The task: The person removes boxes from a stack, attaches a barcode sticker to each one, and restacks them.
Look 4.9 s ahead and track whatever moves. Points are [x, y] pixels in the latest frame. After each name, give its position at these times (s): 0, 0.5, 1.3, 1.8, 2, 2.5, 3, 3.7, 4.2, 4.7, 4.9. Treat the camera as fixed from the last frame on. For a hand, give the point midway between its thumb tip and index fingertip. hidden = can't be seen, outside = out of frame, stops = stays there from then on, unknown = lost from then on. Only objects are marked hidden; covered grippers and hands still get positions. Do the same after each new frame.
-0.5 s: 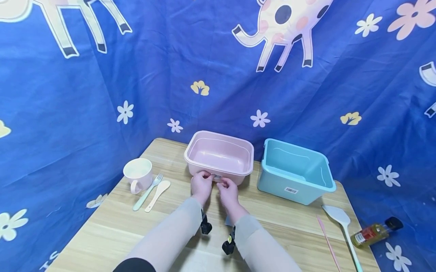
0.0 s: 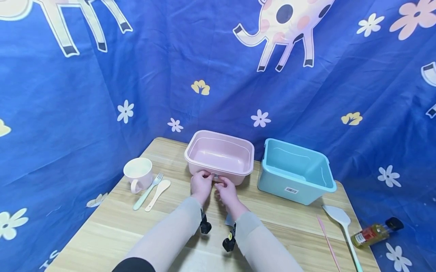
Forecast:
left hand: [201, 175] [201, 175] [200, 175] [200, 175] [200, 175] [200, 175] [203, 177] [203, 178] [196, 179] [171, 155] [175, 153]
right hand: [205, 181] [206, 180] [205, 180] [205, 180] [205, 180] [206, 181] [207, 179] [206, 180] [209, 183] [240, 172] [238, 169]

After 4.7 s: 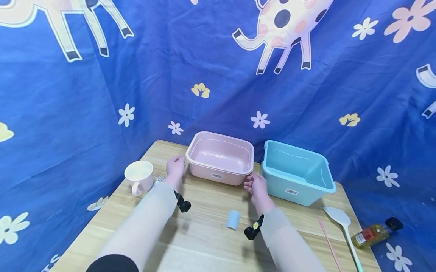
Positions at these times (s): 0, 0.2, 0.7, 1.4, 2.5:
pink plastic box: [220, 158] [220, 158] [216, 158] [258, 130] [309, 154]
barcode sticker: [217, 175] [217, 175] [214, 177] [256, 151] [305, 173]
left hand: [171, 157] [175, 155] [171, 157] [206, 128] [265, 146]
right hand: [240, 174] [238, 170] [236, 170] [286, 140] [337, 167]

